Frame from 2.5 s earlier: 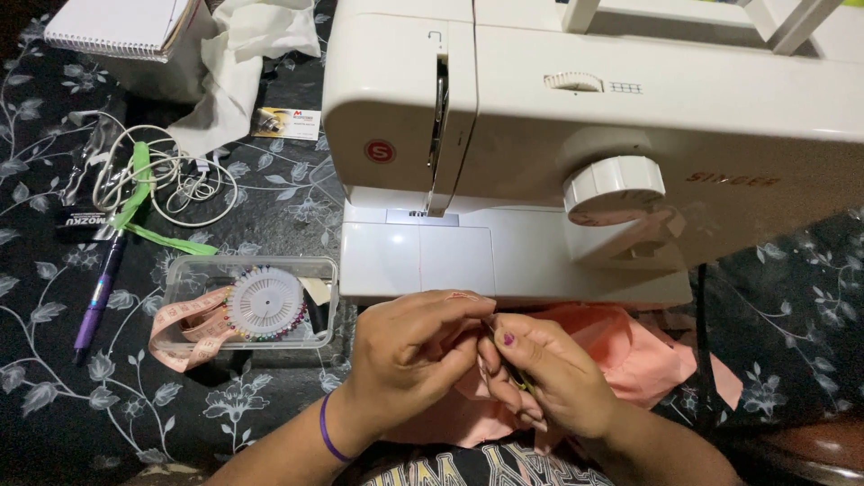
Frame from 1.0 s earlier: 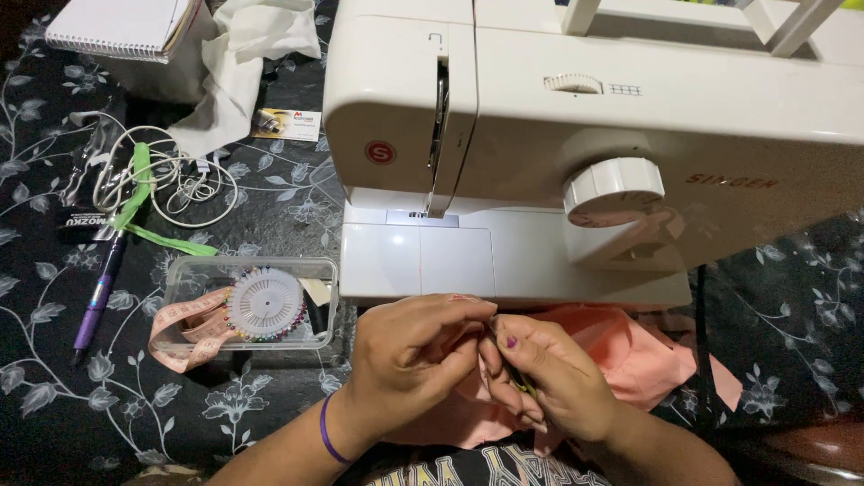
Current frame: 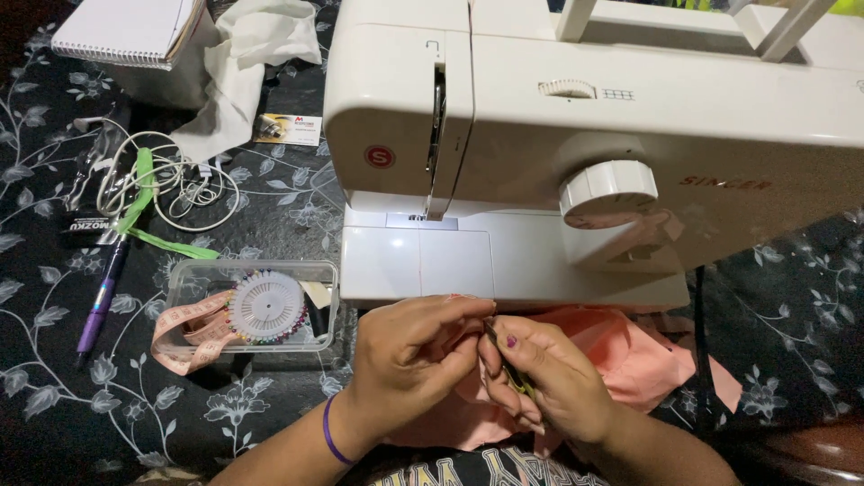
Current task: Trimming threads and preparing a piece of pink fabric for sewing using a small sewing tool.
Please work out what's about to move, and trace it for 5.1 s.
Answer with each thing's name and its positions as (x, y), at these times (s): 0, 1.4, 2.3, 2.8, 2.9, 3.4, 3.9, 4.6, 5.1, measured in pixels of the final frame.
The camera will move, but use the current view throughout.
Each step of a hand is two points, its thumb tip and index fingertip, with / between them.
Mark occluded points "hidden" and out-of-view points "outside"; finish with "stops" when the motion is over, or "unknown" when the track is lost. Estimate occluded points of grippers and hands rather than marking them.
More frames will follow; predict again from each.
pink fabric: (475, 396) (479, 395) (479, 397) (479, 396) (479, 396) (481, 396) (497, 386) (521, 381) (512, 389)
yellow thread snips: (514, 374) (516, 371) (516, 373) (516, 371) (516, 371) (517, 372) (522, 321) (579, 299) (537, 320)
left hand: (474, 331)/(489, 306) (475, 333)/(492, 308) (479, 328)/(494, 305) (482, 331)/(497, 308) (481, 331)/(497, 307) (484, 332)/(496, 306) (474, 315)/(475, 282) (480, 318)/(468, 278) (480, 330)/(475, 335)
right hand: (501, 333)/(492, 372) (503, 331)/(494, 368) (503, 330)/(494, 368) (507, 328)/(496, 365) (509, 329)/(495, 364) (508, 327)/(501, 365) (488, 329)/(488, 319) (535, 284)/(531, 313) (486, 336)/(490, 323)

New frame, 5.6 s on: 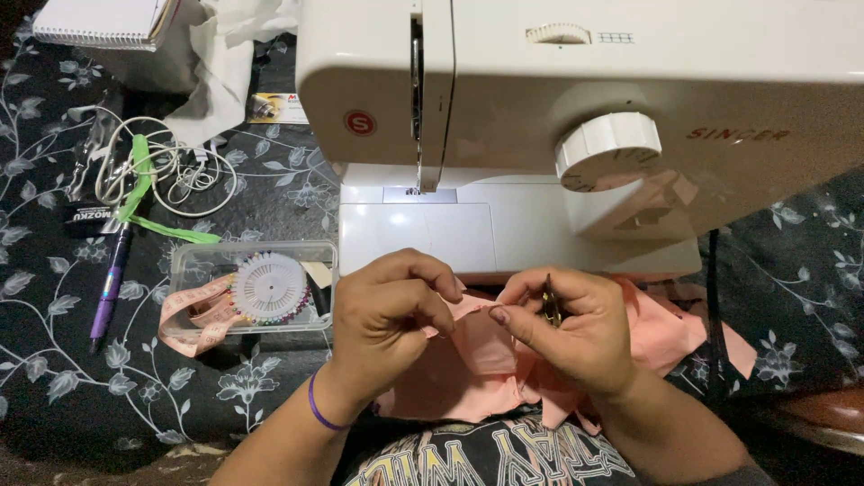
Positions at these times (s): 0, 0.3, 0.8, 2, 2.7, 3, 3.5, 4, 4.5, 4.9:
pink fabric: (513, 362) (512, 364) (504, 364) (507, 357) (510, 361) (508, 360) (512, 361) (508, 366) (500, 370) (469, 364)
yellow thread snips: (551, 304) (555, 306) (549, 309) (561, 303) (569, 290) (536, 301) (549, 299) (525, 298) (544, 351) (501, 375)
left hand: (439, 306)/(452, 332) (449, 298)/(451, 335) (464, 293)/(453, 334) (447, 295)/(459, 305) (452, 298)/(464, 303) (428, 265)/(433, 266) (446, 272)/(450, 270) (468, 288)/(469, 283) (474, 318)/(493, 277) (466, 302)/(473, 282)
right hand: (492, 311)/(502, 296) (494, 320)/(499, 296) (490, 326)/(498, 304) (527, 308)/(526, 306) (531, 289)/(535, 293) (499, 301)/(498, 311) (494, 303)/(498, 297) (485, 301)/(485, 290) (497, 310)/(501, 297) (487, 340)/(473, 316)

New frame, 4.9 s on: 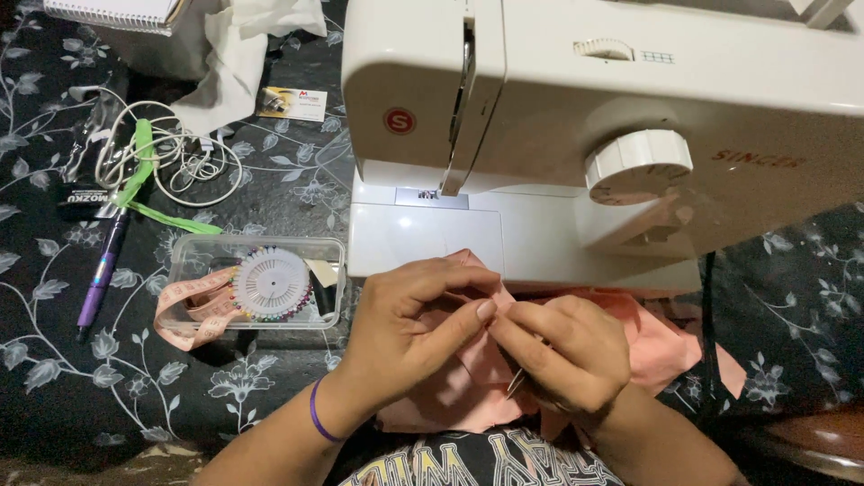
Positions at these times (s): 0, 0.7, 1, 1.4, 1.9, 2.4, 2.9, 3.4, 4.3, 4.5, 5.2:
yellow thread snips: (520, 379) (550, 312) (527, 347) stops
left hand: (490, 304)/(496, 286) (474, 292)/(476, 263) (465, 296)/(479, 261) (479, 300)/(492, 264) (483, 302)/(497, 268) (490, 308)/(505, 281) (493, 308)/(512, 276) (495, 306)/(518, 275) (503, 311)/(522, 278) stops
right hand: (507, 343)/(492, 319) (532, 336)/(503, 297) (526, 315)/(478, 351) (508, 315)/(482, 362) (513, 322)/(494, 365) (512, 321)/(503, 367) (513, 319)/(501, 367) (514, 321)/(502, 370) (511, 320)/(505, 368) (510, 322)/(511, 366) (507, 318)/(499, 363)

